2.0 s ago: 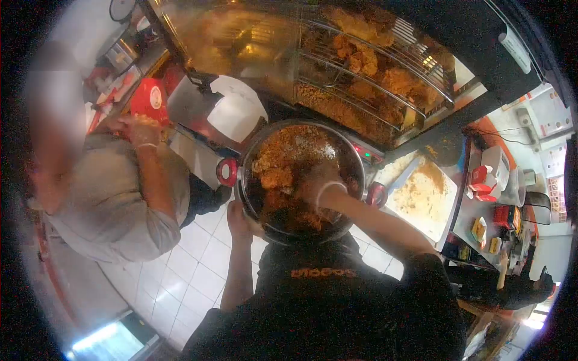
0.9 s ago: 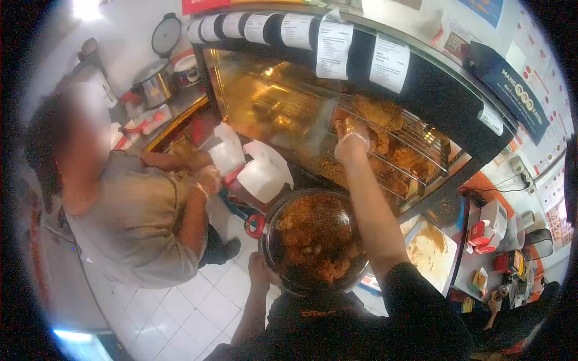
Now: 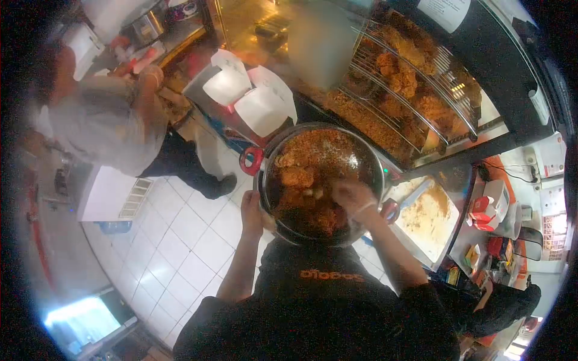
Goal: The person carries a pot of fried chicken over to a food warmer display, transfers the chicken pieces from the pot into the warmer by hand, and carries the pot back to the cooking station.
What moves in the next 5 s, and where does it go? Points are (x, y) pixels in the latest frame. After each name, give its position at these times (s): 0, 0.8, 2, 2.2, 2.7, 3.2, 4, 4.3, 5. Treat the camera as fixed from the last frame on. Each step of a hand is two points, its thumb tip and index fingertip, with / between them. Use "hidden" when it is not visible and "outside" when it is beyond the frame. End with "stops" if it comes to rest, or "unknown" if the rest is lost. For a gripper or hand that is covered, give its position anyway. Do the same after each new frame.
fried chicken piece: (297, 177) (297, 178) (369, 47) hidden hidden hidden hidden hidden hidden
fried chicken piece: (324, 219) (324, 219) (324, 219) (324, 219) (318, 218) (340, 186) (368, 70) hidden hidden
right hand: (335, 194)/(336, 184) (302, 192)/(301, 179) (389, 71)/(376, 65) (370, 124)/(361, 122) (320, 224)/(321, 206) (359, 188)/(353, 178) (377, 61)/(372, 60) (383, 62)/(375, 57) (280, 217)/(266, 205)

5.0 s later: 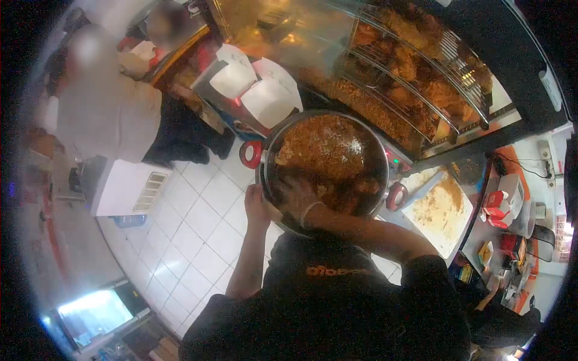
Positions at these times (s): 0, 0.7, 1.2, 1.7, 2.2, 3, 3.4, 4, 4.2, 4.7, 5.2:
fried chicken piece: (289, 188) (352, 129) hidden hidden hidden hidden hidden hidden hidden hidden hidden
fried chicken piece: hidden hidden hidden (344, 169) (368, 116) (364, 41) stops
fried chicken piece: hidden hidden hidden hidden hidden hidden (358, 185) (381, 142) (420, 83) (426, 71) hidden
right hand: (287, 209)/(272, 196) (355, 103)/(359, 102) (338, 169)/(338, 158) (327, 181)/(339, 154) (368, 118)/(363, 112) (370, 95)/(371, 84) (359, 189)/(357, 173) (396, 137)/(380, 130) (428, 105)/(419, 88) (441, 75)/(438, 65) (345, 197)/(347, 182)

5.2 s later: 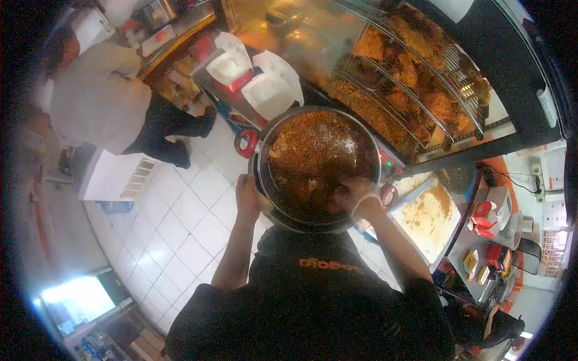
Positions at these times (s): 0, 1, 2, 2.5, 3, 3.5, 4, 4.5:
fried chicken piece: (341, 194) (434, 88) (421, 74) hidden hidden hidden hidden hidden
fried chicken piece: hidden hidden hidden hidden hidden (296, 166) (319, 167) (452, 123)
right hand: (338, 194)/(340, 180) (450, 97)/(418, 81) (421, 82)/(417, 82) (315, 200)/(310, 188) (305, 181)/(305, 165) (285, 180)/(286, 161) (332, 150)/(323, 153) (456, 138)/(451, 128)

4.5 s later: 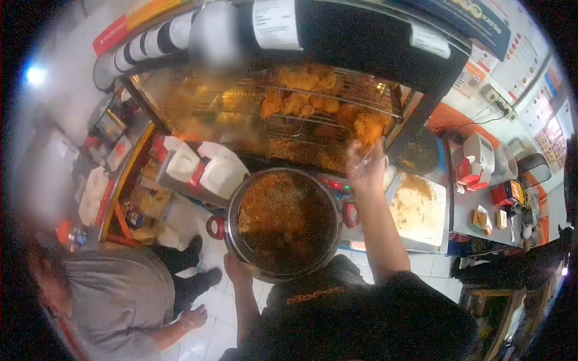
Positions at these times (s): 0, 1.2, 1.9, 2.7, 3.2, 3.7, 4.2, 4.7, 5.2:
fried chicken piece: hidden hidden (293, 244) (285, 250) (284, 256) (280, 253) (284, 254) (339, 112) (340, 110)
right hand: (378, 137)/(369, 131) (372, 132)/(373, 125) (285, 244)/(293, 240) (278, 259)/(286, 248) (285, 255)/(285, 249) (283, 252)/(282, 242) (289, 260)/(278, 251) (356, 129)/(348, 120) (354, 132)/(348, 125)

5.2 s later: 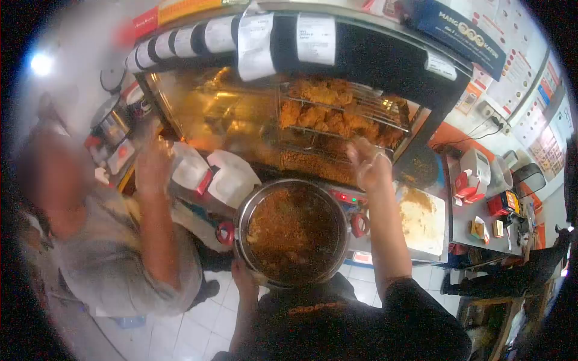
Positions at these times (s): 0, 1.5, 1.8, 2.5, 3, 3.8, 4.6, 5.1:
steel pot with red handles: (292, 233) (292, 232) (291, 233) (290, 233) (288, 234) (285, 238) (310, 236) (294, 292)
small pale fried piece: hidden hidden hidden (254, 227) (324, 204) (450, 164) hidden hidden
left hand: (243, 262)/(243, 257) (236, 260)/(241, 260) (238, 262)/(239, 259) (241, 259)/(243, 260) (237, 268)/(238, 265) (234, 262)/(242, 261) (279, 278)/(268, 268) (270, 336)/(260, 326)
right hand: (369, 144)/(363, 139) (426, 177)/(423, 174) (428, 171)/(423, 165) (255, 232)/(256, 226) (344, 202)/(325, 194) (456, 165)/(451, 162) (356, 235)/(353, 226) (345, 275)/(344, 278)

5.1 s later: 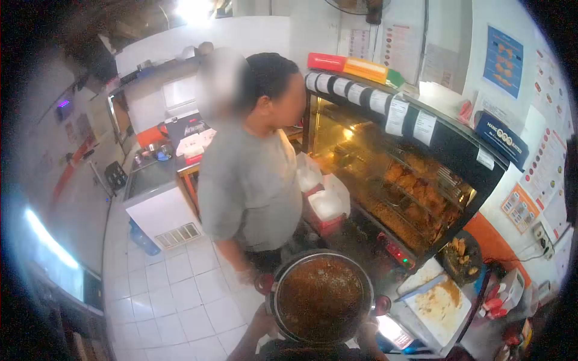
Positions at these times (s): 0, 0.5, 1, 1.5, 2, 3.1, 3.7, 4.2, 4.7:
steel pot with red handles: (321, 298) (210, 320) (149, 273) (114, 232) (97, 216) (83, 189) (87, 179) (97, 157) (113, 140)
left hand: (278, 313)/(276, 304) (176, 319)/(178, 314) (134, 267)/(136, 264) (114, 214)/(115, 214) (88, 206)/(90, 205) (75, 197)/(77, 196) (81, 182)/(83, 179) (90, 162)/(92, 160) (105, 141)/(106, 142)
right hand: (364, 313)/(361, 316) (261, 336)/(260, 335) (180, 275)/(183, 273) (134, 225)/(133, 225) (117, 210)/(122, 210) (92, 184)/(95, 186) (90, 178)/(92, 179) (102, 155)/(104, 157) (121, 139)/(125, 141)

